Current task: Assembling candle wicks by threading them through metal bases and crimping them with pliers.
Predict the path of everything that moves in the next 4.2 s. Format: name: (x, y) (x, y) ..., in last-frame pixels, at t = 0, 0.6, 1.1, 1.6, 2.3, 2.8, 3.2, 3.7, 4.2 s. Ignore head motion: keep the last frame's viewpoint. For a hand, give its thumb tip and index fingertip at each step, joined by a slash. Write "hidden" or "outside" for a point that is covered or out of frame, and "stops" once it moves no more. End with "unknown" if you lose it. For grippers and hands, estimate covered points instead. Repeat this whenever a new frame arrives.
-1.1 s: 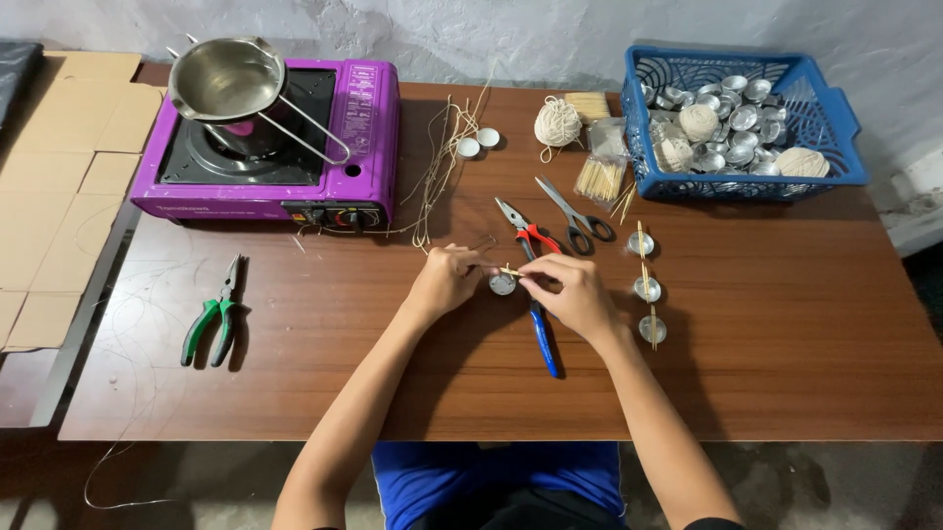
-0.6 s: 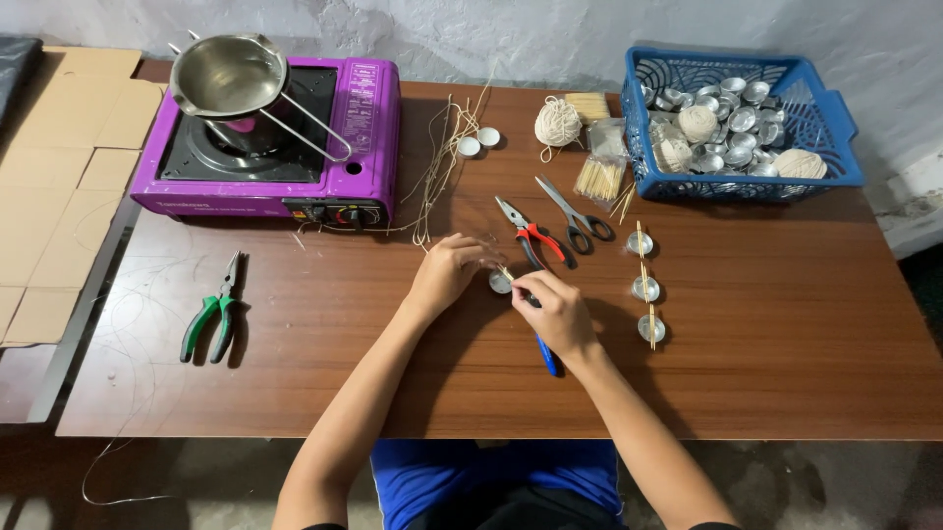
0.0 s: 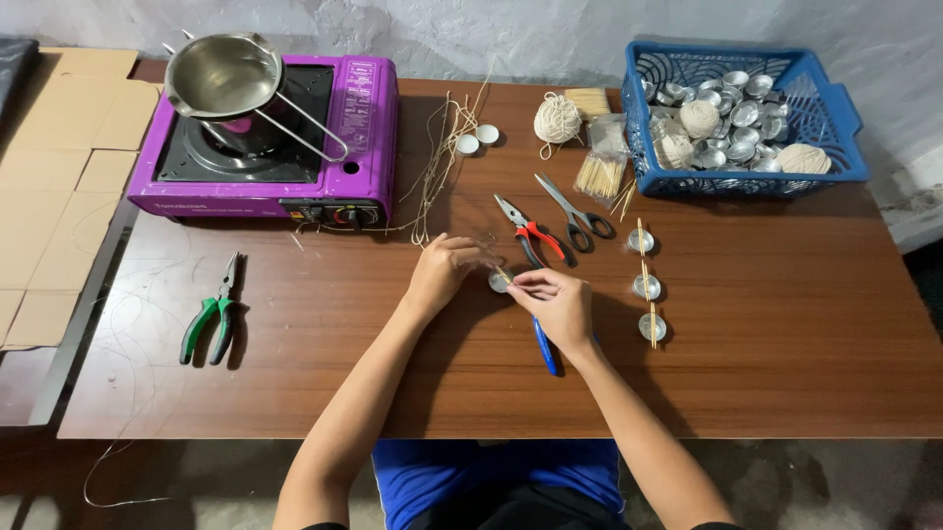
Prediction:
small aluminum tealight cup: (500, 281) (500, 281) (500, 281) (500, 281) (500, 281) (500, 281) (500, 279) (501, 279) (568, 247)
wooden toothpick wick holder: (504, 275) (504, 276) (502, 277) (501, 276) (501, 277) (501, 277) (500, 278) (501, 277) (568, 249)
left hand: (484, 259)/(492, 266) (492, 255)/(498, 266) (493, 258)/(496, 271) (494, 257)/(498, 268) (488, 276)/(479, 258) (469, 273)/(457, 250) (466, 269)/(458, 253) stops
right hand: (512, 292)/(514, 278) (506, 296)/(511, 284) (506, 295)/(505, 292) (499, 295)/(500, 294) (516, 289)/(519, 278) (508, 307)/(496, 263) (509, 298)/(494, 269) (510, 295)/(494, 268) (577, 268)/(563, 239)

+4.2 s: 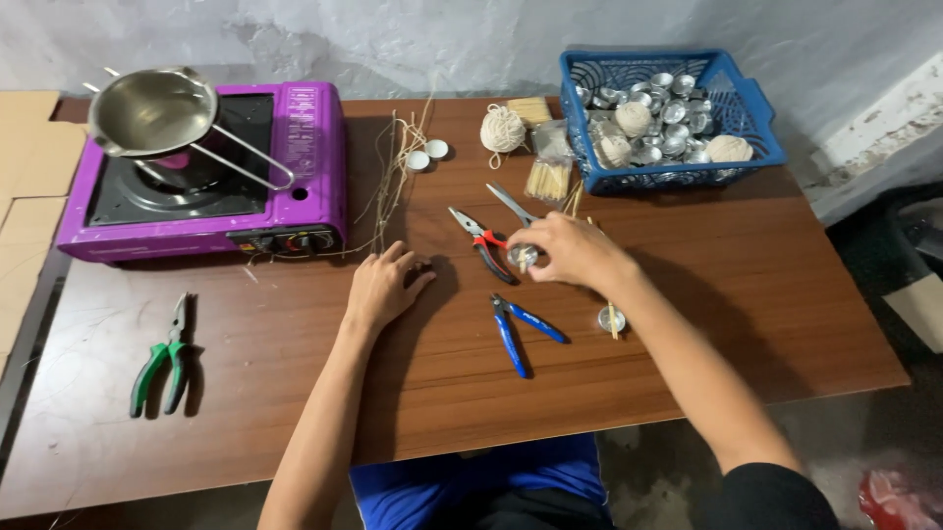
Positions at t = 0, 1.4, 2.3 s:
small aluminum tealight cup: (523, 255) (629, 228) (616, 237)
wooden toothpick wick holder: (523, 256) (628, 227) (617, 233)
left hand: (430, 282)/(420, 266) (441, 254)/(428, 243) (447, 264)/(434, 264)
right hand: (533, 274)/(517, 247) (649, 241)/(626, 214) (652, 142)/(644, 125)

